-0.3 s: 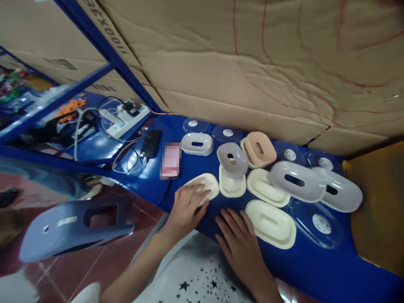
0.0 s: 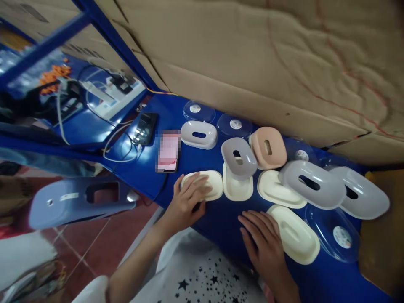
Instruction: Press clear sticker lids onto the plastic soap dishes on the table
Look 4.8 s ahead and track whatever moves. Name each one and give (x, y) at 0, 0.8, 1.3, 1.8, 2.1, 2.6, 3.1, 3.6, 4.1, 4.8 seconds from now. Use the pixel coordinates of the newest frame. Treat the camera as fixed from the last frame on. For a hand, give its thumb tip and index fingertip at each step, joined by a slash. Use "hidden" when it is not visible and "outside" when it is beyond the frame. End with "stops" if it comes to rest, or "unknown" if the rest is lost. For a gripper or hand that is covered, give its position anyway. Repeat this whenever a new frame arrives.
grey slotted soap tray: (239, 157) (239, 159) (207, 187) (210, 195) (206, 193) (206, 193) (209, 193) (211, 196) (210, 195) (201, 139)
clear lid with sticker: (199, 112) (199, 112) (199, 112) (199, 112) (199, 112) (196, 114) (205, 189) (208, 193) (207, 194) (200, 136)
cream soap dish base: (238, 183) (238, 183) (238, 183) (238, 183) (238, 183) (238, 183) (238, 183) (238, 183) (238, 183) (227, 191)
grey slotted soap tray: (199, 135) (199, 135) (199, 135) (199, 135) (199, 135) (199, 135) (199, 135) (199, 135) (201, 138) (252, 209)
left hand: (201, 198)/(212, 189) (200, 197)/(204, 183) (193, 200)/(184, 171) (187, 196)/(196, 181) (190, 146)/(201, 133) (194, 121)/(193, 102) (195, 204)/(205, 183) (201, 210)/(211, 192) (193, 205)/(206, 190) (211, 199)/(227, 201)
right hand: (246, 229)/(236, 217) (236, 192)/(237, 174) (214, 216)/(200, 200) (218, 215)/(207, 204) (239, 212)/(235, 194) (234, 218)/(230, 205) (221, 215)/(215, 195) (225, 219)/(215, 206) (207, 151)/(208, 141) (248, 236)/(256, 226)

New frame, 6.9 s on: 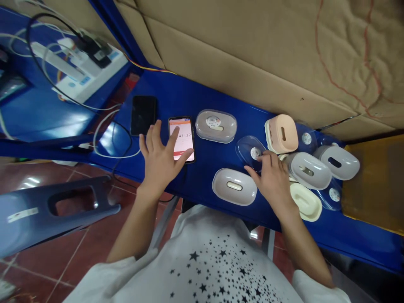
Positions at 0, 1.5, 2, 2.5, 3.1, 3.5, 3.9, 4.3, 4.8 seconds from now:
grey slotted soap tray: (234, 187) (226, 154) (232, 152) (232, 154) (235, 150) stops
clear lid with sticker: (252, 151) (238, 153) (234, 151) (233, 152) (236, 149) stops
cream soap dish base: (306, 202) (306, 202) (306, 202) (306, 202) (281, 193) (248, 180) hidden hidden hidden
grey slotted soap tray: (309, 171) (307, 172) (296, 171) (296, 171) (296, 171) (265, 182) (251, 183) (255, 190) (252, 193)
cream soap dish base: (286, 164) (286, 164) (286, 164) (286, 164) (286, 164) (286, 164) (286, 164) (292, 175) (276, 173)
left hand: (190, 151)/(179, 128) (227, 174)/(234, 157) (222, 168)/(224, 154) (223, 167)/(222, 151) (256, 215)/(269, 207) (237, 193)/(246, 178) (234, 195)/(247, 179) (235, 199)/(247, 182) (235, 204)/(243, 191)
right hand: (247, 165)/(257, 159) (296, 184)/(294, 173) (264, 176)/(263, 156) (243, 166)/(240, 149) (280, 207)/(276, 192) (265, 202)/(259, 189) (250, 204)/(240, 193) (293, 191)/(288, 181) (274, 151)/(280, 135)

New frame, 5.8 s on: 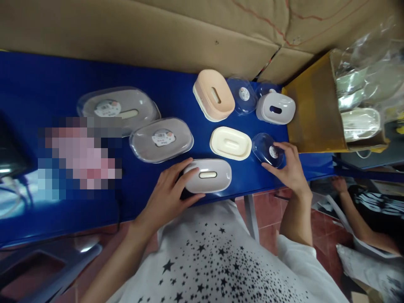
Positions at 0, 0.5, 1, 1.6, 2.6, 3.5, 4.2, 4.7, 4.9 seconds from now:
grey slotted soap tray: (208, 175) (202, 181) (201, 181) (197, 181) (196, 180) (182, 158) (178, 154) stops
clear lid with sticker: (269, 151) (207, 180) (205, 179) (201, 179) (199, 179) (184, 156) (180, 152) stops
cream soap dish base: (230, 143) (230, 143) (230, 143) (230, 143) (230, 143) (230, 143) (213, 182) hidden hidden
grey slotted soap tray: (276, 108) (276, 108) (276, 108) (276, 108) (276, 108) (276, 108) (222, 172) (214, 186) (218, 185)
clear lid with sticker: (268, 90) (268, 90) (268, 90) (268, 90) (268, 90) (268, 90) (268, 90) (271, 113) (281, 149)
left hand: (202, 191)/(201, 168) (202, 197)/(197, 167) (199, 197)/(199, 169) (197, 195)/(194, 166) (198, 197)/(195, 165) (201, 186)/(214, 173) (211, 186)/(219, 170) (205, 200)/(208, 190) (208, 200)/(211, 183)
right hand: (264, 164)/(274, 144) (215, 194)/(201, 184) (214, 195)/(200, 185) (211, 193)/(199, 182) (214, 191)/(202, 181) (254, 161)/(251, 144) (222, 191)/(210, 181) (254, 129)/(266, 116) (264, 159)/(277, 145)

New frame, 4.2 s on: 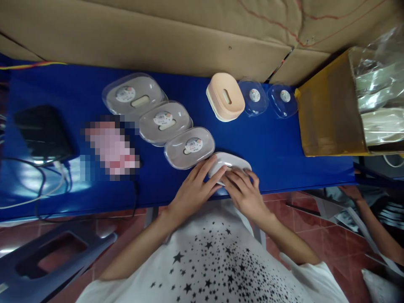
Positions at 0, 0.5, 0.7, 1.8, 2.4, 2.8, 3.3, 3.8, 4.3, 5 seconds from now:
grey slotted soap tray: (230, 169) (221, 182) (224, 181) (232, 183) (229, 169) (224, 164) (239, 132) stops
clear lid with sticker: (283, 99) (282, 113) (291, 149) (234, 182) (230, 168) (224, 163) (240, 130) stops
peach slotted soap tray: (227, 95) (227, 95) (227, 95) (227, 95) (227, 95) (260, 143) (261, 169) (260, 170) (239, 162) (203, 178)
cream soap dish base: (213, 105) (213, 105) (213, 105) (213, 105) (213, 105) (213, 105) (213, 105) (237, 110) (275, 164) (232, 174)
left hand: (219, 183)/(227, 167) (212, 196)/(215, 186) (214, 196)/(218, 179) (222, 197)/(229, 185) (223, 182)/(224, 172) (217, 180)/(219, 169) (234, 191)/(246, 186) (250, 194)/(257, 179) (229, 177)/(237, 171) (194, 196)/(204, 189)
right hand: (229, 189)/(218, 176) (264, 129)/(278, 117) (274, 160)/(288, 146) (239, 200)/(242, 186) (246, 157)/(242, 132) (256, 161)/(264, 150) (247, 132)/(239, 120) (256, 119)/(244, 126) (277, 181)/(281, 180) (228, 195)/(237, 172)

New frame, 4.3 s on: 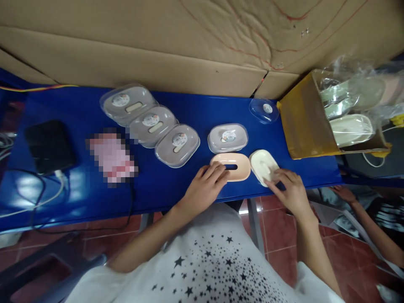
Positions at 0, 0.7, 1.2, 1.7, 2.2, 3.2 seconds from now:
peach slotted soap tray: (230, 167) (196, 181) (212, 177) (212, 177) (223, 175) (220, 179)
cream soap dish base: (264, 167) (224, 176) hidden hidden hidden hidden
clear lid with sticker: (264, 110) (264, 110) (264, 110) (260, 126) (239, 177) (223, 179)
left hand: (222, 181)/(229, 175) (188, 200)/(196, 191) (202, 194)/(210, 190) (199, 193)/(207, 183) (213, 190)/(219, 172) (213, 194)/(216, 174)
right hand: (267, 183)/(272, 183) (221, 199)/(227, 173) (226, 195)/(219, 182) (255, 139)/(260, 126) (245, 195)/(243, 181) (231, 195)/(224, 191)

